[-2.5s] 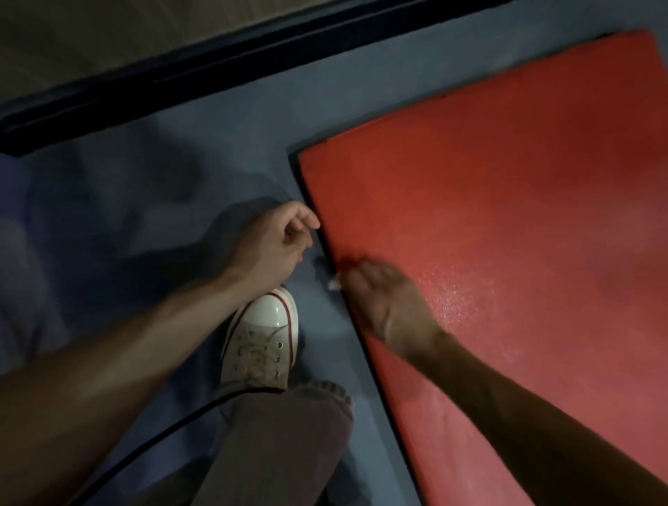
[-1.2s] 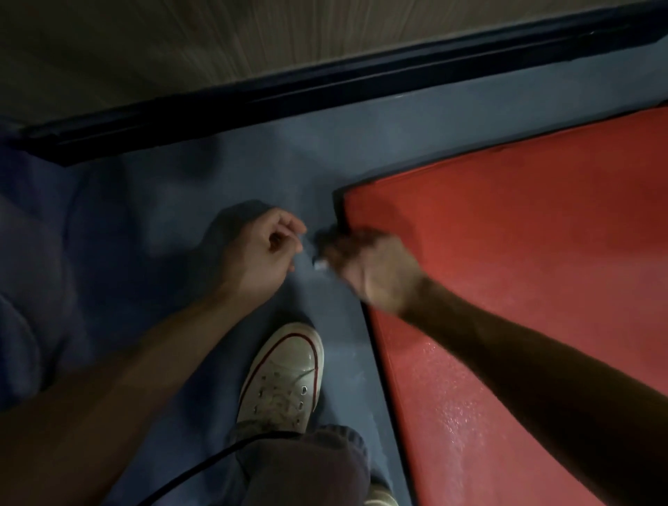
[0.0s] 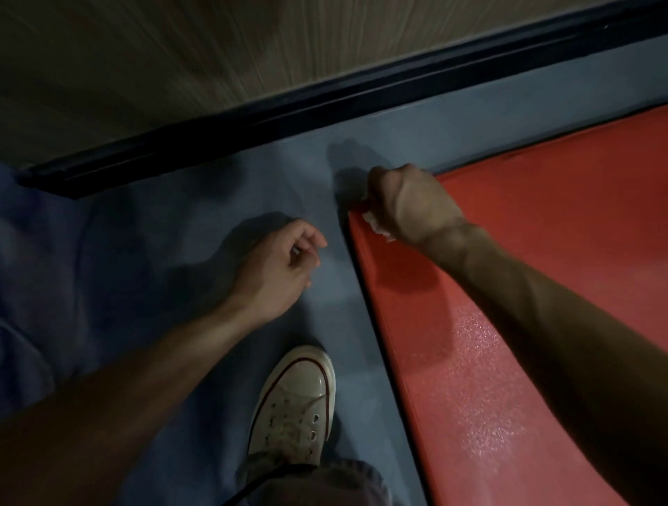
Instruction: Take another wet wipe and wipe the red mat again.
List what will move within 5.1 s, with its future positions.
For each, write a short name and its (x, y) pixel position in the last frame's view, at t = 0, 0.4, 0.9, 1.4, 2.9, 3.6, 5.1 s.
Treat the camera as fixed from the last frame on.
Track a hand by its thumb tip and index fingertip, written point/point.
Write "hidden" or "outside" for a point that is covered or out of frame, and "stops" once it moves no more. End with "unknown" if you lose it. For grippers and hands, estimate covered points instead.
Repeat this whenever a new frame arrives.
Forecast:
crumpled white wet wipe: (374, 221) (450, 208) (527, 238) (523, 175) (563, 159) (634, 106) outside
left hand: (308, 254)/(323, 248) (309, 277)/(324, 271) (322, 290)/(340, 285) (320, 258)/(339, 253) (468, 165)/(481, 169) (557, 118)/(560, 114) (567, 121)/(565, 106)
right hand: (365, 210)/(375, 196) (444, 206)/(456, 192) (541, 241)/(546, 247) (533, 173)/(543, 182) (577, 119)/(589, 126) (661, 97)/(652, 118) outside

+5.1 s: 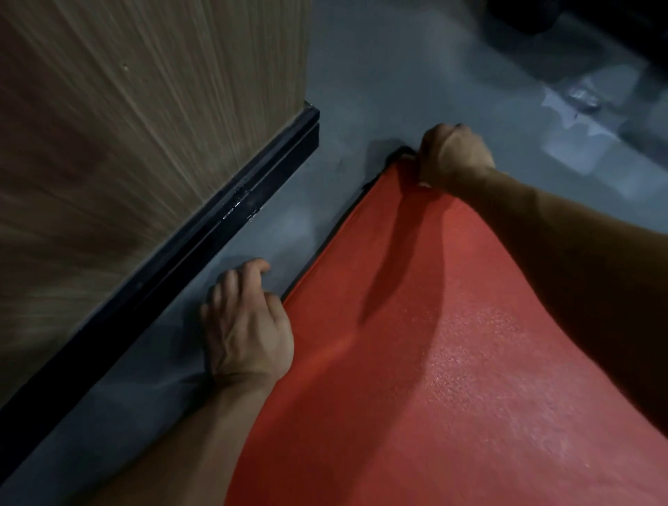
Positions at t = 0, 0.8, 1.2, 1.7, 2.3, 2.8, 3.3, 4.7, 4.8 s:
crumpled white wet wipe: (421, 175) (413, 185) (576, 292) (491, 201) (334, 238) (330, 227) (289, 279) (320, 259) (357, 212)
right hand: (413, 161)/(430, 154) (417, 160)/(428, 154) (581, 270)/(592, 281) (493, 206)/(508, 209) (352, 246)/(359, 244) (335, 221)/(353, 225) (296, 279)/(310, 282) (337, 265)/(346, 268) (375, 216)/(381, 213)

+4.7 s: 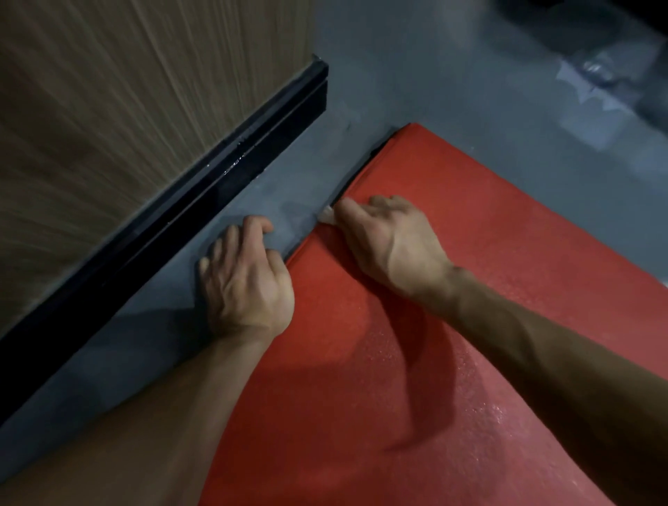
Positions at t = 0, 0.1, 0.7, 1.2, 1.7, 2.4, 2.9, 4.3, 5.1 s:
crumpled white wet wipe: (327, 216) (366, 171) (386, 135) (428, 136) (533, 192) (573, 214) (573, 217) (420, 188) (382, 182)
right hand: (343, 223)/(353, 226) (384, 175)/(390, 173) (397, 136)/(405, 133) (442, 136)/(454, 128) (532, 195)/(548, 195) (573, 220)/(584, 221) (572, 226)/(585, 225) (421, 195)/(429, 199) (388, 177)/(410, 190)

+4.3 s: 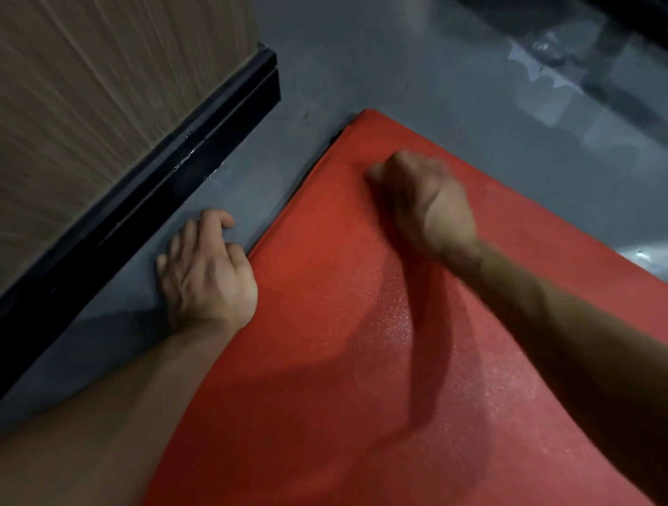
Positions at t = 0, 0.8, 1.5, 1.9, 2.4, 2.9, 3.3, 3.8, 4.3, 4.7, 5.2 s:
crumpled white wet wipe: (376, 172) (338, 169) (229, 365) outside (262, 399) (177, 402) (181, 418) (149, 412) outside outside outside
left hand: (226, 249)/(227, 225) (226, 248)/(230, 224) (150, 336)/(168, 335) outside/(77, 478) outside outside outside outside outside outside outside
right hand: (377, 179)/(386, 182) (342, 163)/(366, 174) (225, 370)/(248, 353) outside/(170, 491) (259, 378)/(257, 402) (168, 411)/(206, 403) (161, 420)/(202, 390) (135, 413)/(163, 384) outside outside outside

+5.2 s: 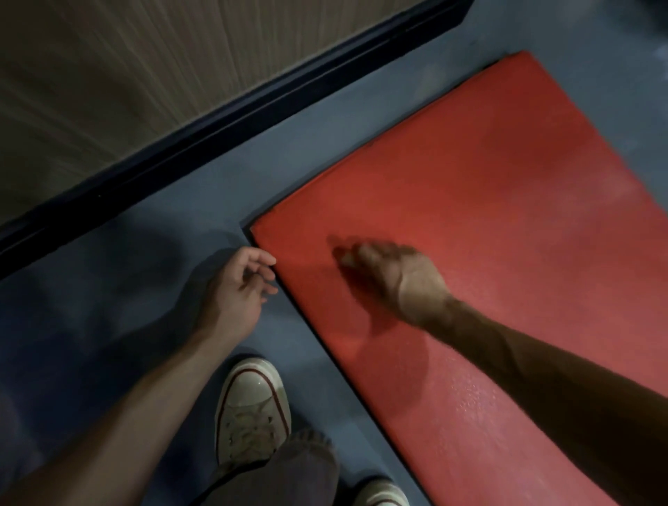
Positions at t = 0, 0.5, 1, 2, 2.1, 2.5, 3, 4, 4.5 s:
crumpled white wet wipe: (341, 256) (428, 253) (445, 313) (496, 274) (438, 312) (547, 262) (567, 269) (386, 322) (382, 297)
left hand: (252, 281)/(272, 265) (312, 277)/(333, 273) (317, 274)/(335, 271) stops
right hand: (351, 276)/(350, 254) (435, 257)/(441, 254) (452, 317)/(460, 310) (500, 282)/(505, 282) (451, 326)/(452, 314) (553, 263)/(563, 269) (565, 262)/(583, 275) (388, 322)/(392, 314) (388, 300)/(391, 291)

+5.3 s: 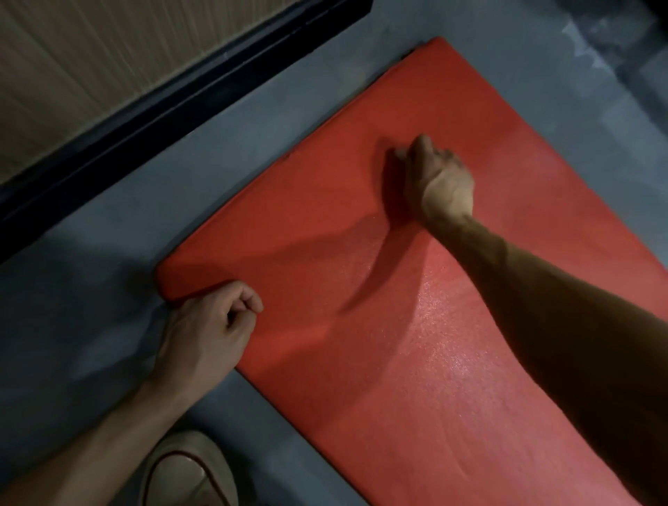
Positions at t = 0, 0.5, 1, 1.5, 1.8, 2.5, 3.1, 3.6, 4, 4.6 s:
crumpled white wet wipe: (401, 154) (387, 151) (453, 233) (528, 259) (508, 301) (457, 407) (499, 389) (541, 415) (578, 334) (527, 353)
left hand: (244, 316)/(255, 313) (246, 310)/(245, 316) (243, 317)/(245, 328) (288, 325)/(296, 331) (307, 327)/(302, 332) (320, 333)/(298, 327) stops
right hand: (395, 147)/(412, 152) (386, 141)/(403, 149) (448, 239)/(464, 242) (525, 253)/(543, 264) (388, 390)/(384, 373) (443, 406)/(466, 372) (507, 397)/(511, 410) (554, 412)/(556, 416) (590, 340)/(589, 342) (524, 360)/(539, 358)

